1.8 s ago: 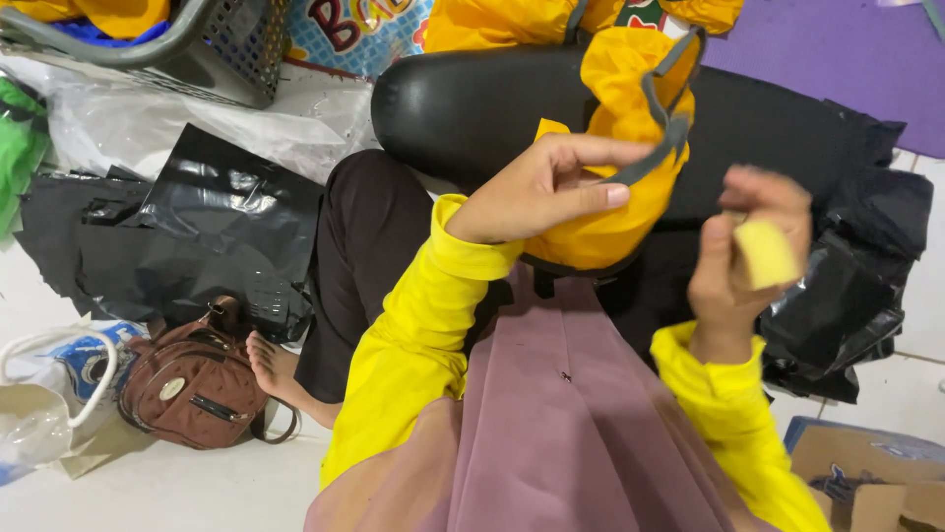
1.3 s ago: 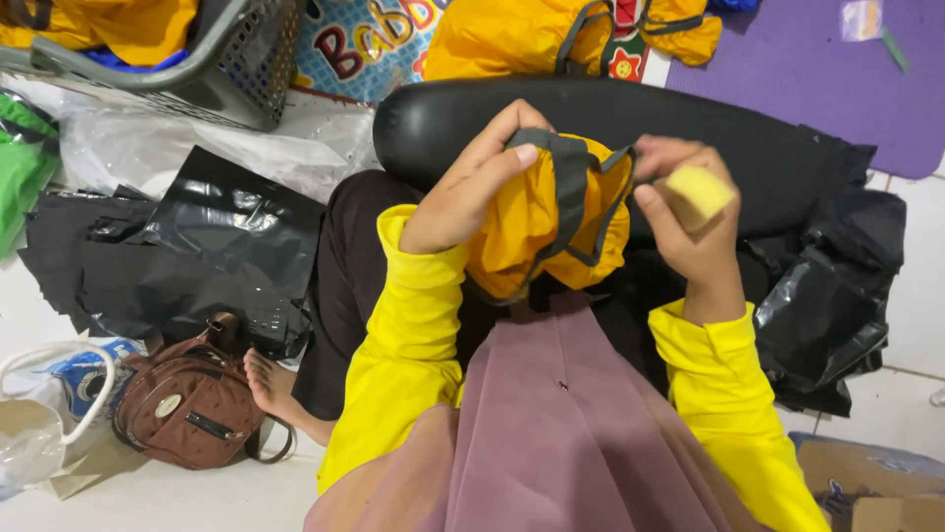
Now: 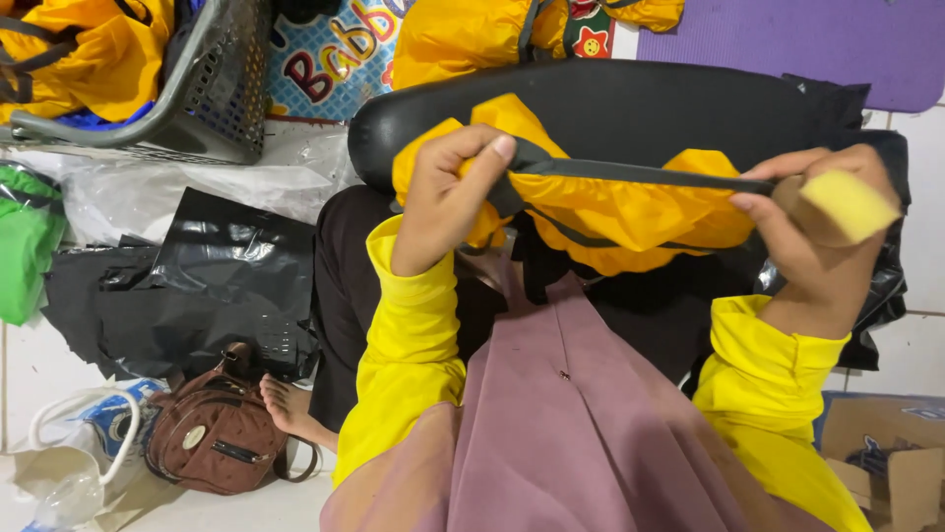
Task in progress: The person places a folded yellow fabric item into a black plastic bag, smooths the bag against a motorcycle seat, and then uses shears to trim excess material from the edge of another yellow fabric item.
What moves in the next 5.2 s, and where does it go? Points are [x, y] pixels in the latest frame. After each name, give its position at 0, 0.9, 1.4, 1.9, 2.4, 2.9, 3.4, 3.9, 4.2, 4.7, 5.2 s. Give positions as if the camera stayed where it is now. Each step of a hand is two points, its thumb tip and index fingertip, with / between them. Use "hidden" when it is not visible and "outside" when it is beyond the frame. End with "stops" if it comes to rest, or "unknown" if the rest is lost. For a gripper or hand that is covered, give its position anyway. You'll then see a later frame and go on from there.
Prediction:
yellow fabric seat cover with gray trim: [598, 199] [577, 231] [539, 101] [536, 163] [513, 115] [564, 199] [568, 184] [576, 174] [582, 189] [560, 169] [574, 170]
small yellow sponge: [839, 207] [688, 265] hidden hidden hidden [829, 306] [748, 320] [716, 325] [716, 321] [690, 299] [689, 309]
black-handled scissors: hidden hidden hidden hidden hidden [759, 327] [708, 313] [699, 295] [681, 298] [640, 259] [642, 262]
left hand: [507, 150]/[518, 164] [640, 214]/[647, 159] [513, 140]/[493, 120] [514, 135]/[497, 101] [550, 152]/[541, 112] [576, 183]/[573, 144] [586, 183]/[580, 147] [601, 200]/[593, 162] [604, 208]/[597, 174] [604, 220]/[597, 184] [608, 220]/[597, 185]
right hand: [738, 199]/[808, 184] [708, 261]/[662, 254] [603, 264]/[595, 255] [599, 281]/[596, 278] [604, 283]/[603, 281] [788, 318]/[793, 316] [730, 313]/[744, 297] [696, 326]/[711, 294] [669, 300]/[691, 277] [638, 276]/[659, 241] [631, 283]/[656, 248]

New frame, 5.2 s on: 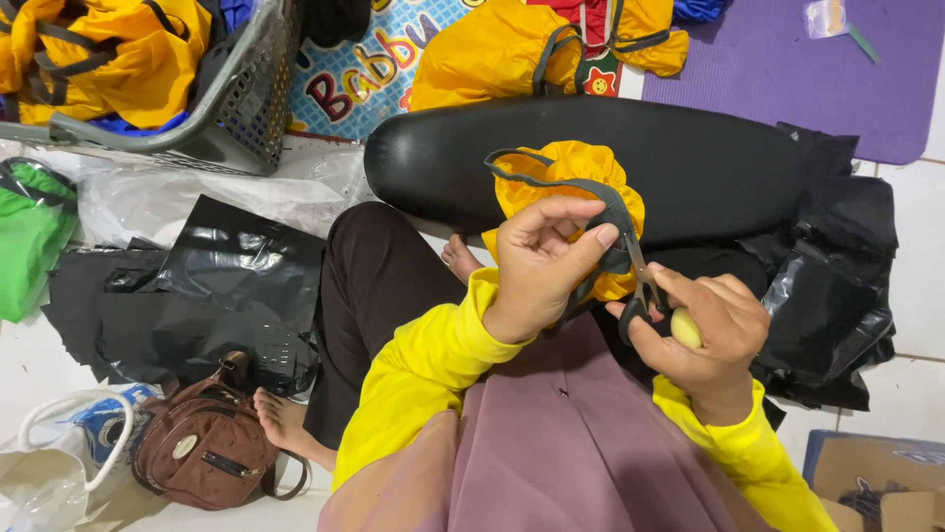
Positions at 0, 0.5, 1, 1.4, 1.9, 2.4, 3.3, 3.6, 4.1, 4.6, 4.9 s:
yellow fabric seat cover with gray trim: [576, 192] [566, 189] [572, 197] [573, 193] [576, 194] [575, 197] [576, 201] [541, 192] [556, 244] [566, 289] [607, 178]
small yellow sponge: [685, 327] [679, 332] [690, 333] [694, 333] [699, 331] [700, 337] [702, 316] [690, 313] [672, 309] [732, 294] [858, 179]
black-handled scissors: [639, 281] [637, 286] [646, 288] [650, 283] [653, 284] [656, 285] [665, 283] [653, 325] [651, 371] stops
left hand: [607, 239]/[597, 206] [612, 240]/[597, 210] [618, 243]/[606, 213] [612, 252]/[604, 221] [618, 260]/[614, 233] [616, 256]/[614, 231] [603, 242]/[600, 214] [594, 229]/[605, 209] [629, 332]/[643, 338] [444, 275]/[475, 262] [367, 129]/[374, 96]
right hand: [629, 301]/[653, 268] [627, 296]/[653, 266] [642, 302]/[664, 267] [652, 295]/[667, 272] [656, 294]/[671, 267] [661, 294]/[674, 269] [646, 296]/[676, 264] [660, 347]/[679, 341] [634, 291]/[644, 256] [684, 311]/[704, 278] [827, 149]/[840, 144]

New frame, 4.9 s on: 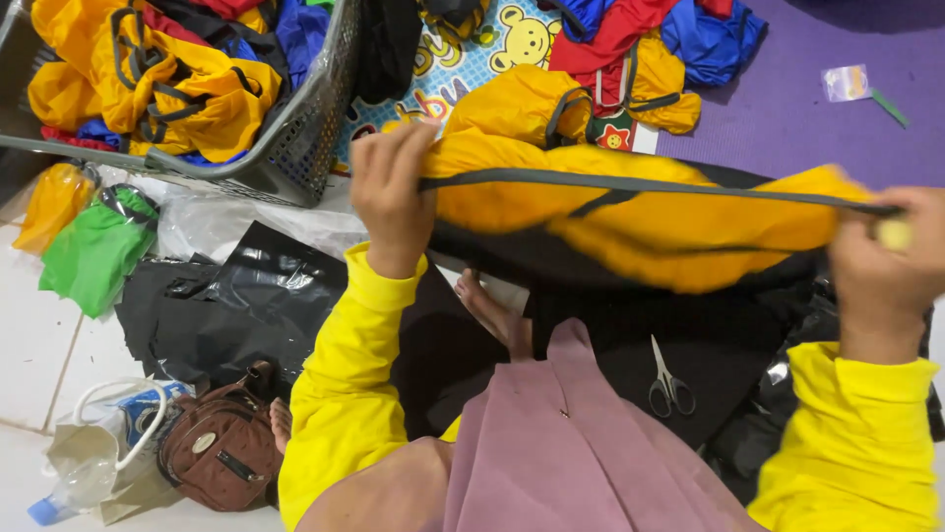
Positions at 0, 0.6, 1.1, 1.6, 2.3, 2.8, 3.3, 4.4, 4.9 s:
yellow fabric seat cover with gray trim: [635, 214] [589, 157] [568, 138] [520, 152] [532, 138] [535, 156] [540, 163] [574, 168] [626, 177]
small yellow sponge: [892, 233] [759, 292] hidden hidden hidden hidden hidden [742, 237] hidden
black motorcycle seat: [613, 244] [613, 244] [613, 244] [590, 181] [591, 169] [598, 201] [611, 207] stops
left hand: [428, 158]/[438, 130] [449, 238]/[415, 225] [401, 156]/[432, 169] [359, 158]/[360, 167] [357, 154]/[358, 167] [371, 171]/[371, 188] [349, 200]/[333, 184] [608, 226]/[610, 174] [606, 223]/[623, 186]
right hand: [859, 204]/[871, 200] [736, 274]/[741, 275] [585, 231]/[588, 213] [580, 241]/[578, 237] [594, 240]/[595, 236] [586, 250]/[590, 248] [598, 267]/[599, 263] [774, 200]/[770, 189] [863, 226]/[847, 211]

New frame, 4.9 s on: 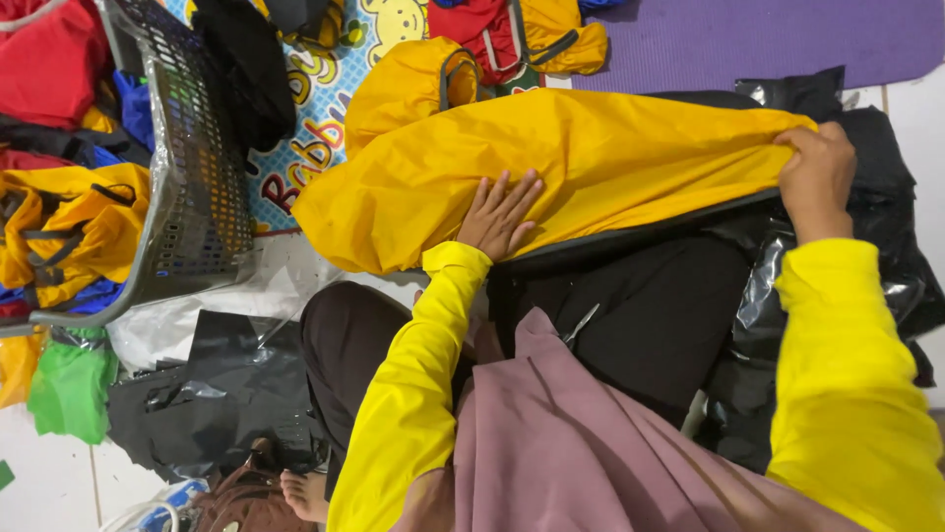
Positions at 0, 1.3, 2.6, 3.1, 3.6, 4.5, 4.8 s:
yellow fabric seat cover with gray trim: [539, 170] [526, 180] [524, 211] [499, 199] [474, 213] [516, 182] [490, 193]
small yellow sponge: hidden [767, 203] hidden hidden hidden [589, 312] [601, 305]
black motorcycle seat: [554, 185] [529, 184] [522, 198] [468, 209] stops
left hand: [534, 225]/[537, 184] [554, 280]/[563, 251] [539, 297]/[543, 277] [331, 220]/[287, 225] [325, 232]/[269, 239] [416, 199]/[401, 175] [406, 262]/[400, 264]
right hand: [799, 151]/[779, 138] [757, 154]/[747, 134] [748, 205]/[754, 187] [634, 204]/[637, 185] [498, 302]/[503, 279] [540, 356]/[541, 339] [545, 343]/[558, 327]

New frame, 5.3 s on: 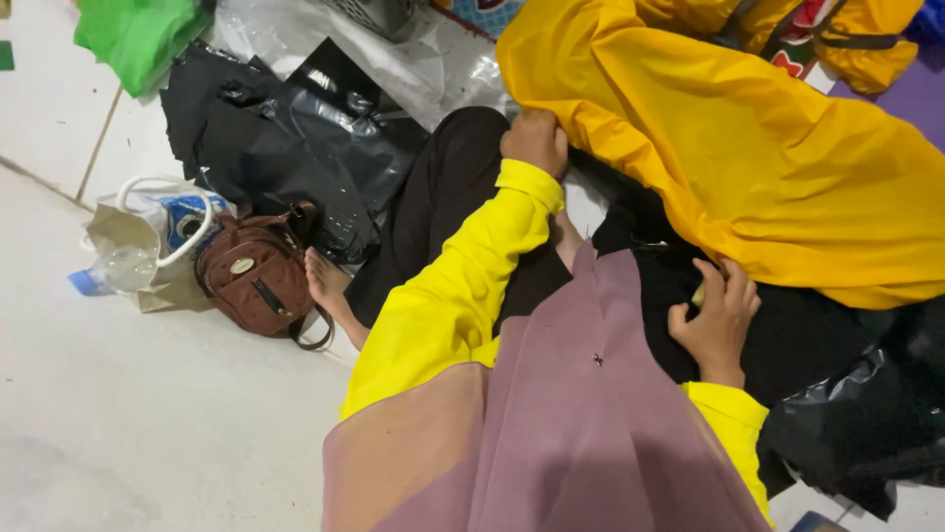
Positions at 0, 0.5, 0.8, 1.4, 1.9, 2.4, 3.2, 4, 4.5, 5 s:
yellow fabric seat cover with gray trim: [731, 155] [706, 147] [727, 138] [746, 162] [733, 167] [732, 159] [749, 169] [768, 172] stops
small yellow sponge: [700, 294] [668, 184] [775, 155] [676, 132] [707, 102] [790, 169] [919, 274] outside [911, 177] [758, 137]
left hand: [561, 129]/[552, 130] [608, 159]/[606, 103] [614, 164]/[615, 98] [614, 136]/[604, 77] [593, 119]/[604, 78] [589, 117]/[590, 71] [609, 127]/[615, 94] [683, 204]/[708, 156] [749, 203]/[773, 138] [741, 198]/[768, 133]
right hand: [685, 304]/[700, 257] [671, 202]/[676, 171] [778, 186]/[777, 161] [676, 154]/[674, 144] [691, 126]/[701, 113] [940, 198]/[943, 198] [903, 274]/[914, 270] outside [900, 187]/[893, 179] [757, 163]/[753, 145]

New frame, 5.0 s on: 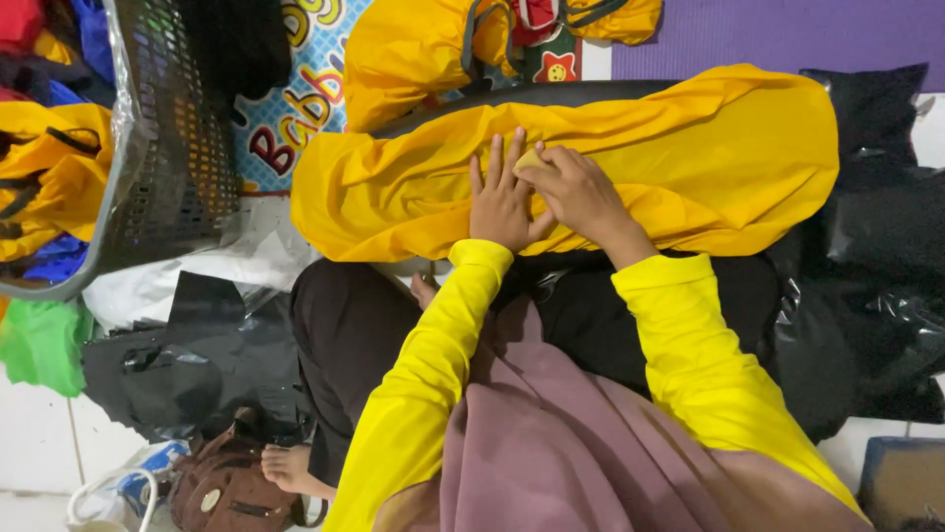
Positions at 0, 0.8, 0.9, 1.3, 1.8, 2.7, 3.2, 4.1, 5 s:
yellow fabric seat cover with gray trim: [569, 170] [537, 172] [535, 167] [533, 171] [525, 172] [518, 167] [520, 167] [525, 182] [527, 173]
small yellow sponge: [530, 160] [614, 109] [804, 75] [751, 84] [679, 95] [663, 93] [653, 93] [612, 183] [609, 166]
left hand: [560, 208]/[543, 145] [521, 188]/[509, 149] [520, 189]/[508, 150] [512, 184]/[506, 148] [511, 189]/[492, 146] [494, 182]/[472, 148] [499, 185]/[477, 143] [372, 196]/[350, 183] [276, 204]/[286, 197]
right hand: [544, 181]/[530, 168] [627, 125]/[612, 108] [764, 94]/[764, 76] [526, 174]/[525, 152] [670, 113]/[691, 87] [505, 172]/[497, 159] [654, 108]/[660, 83] [575, 206]/[605, 161] [566, 200]/[583, 162]

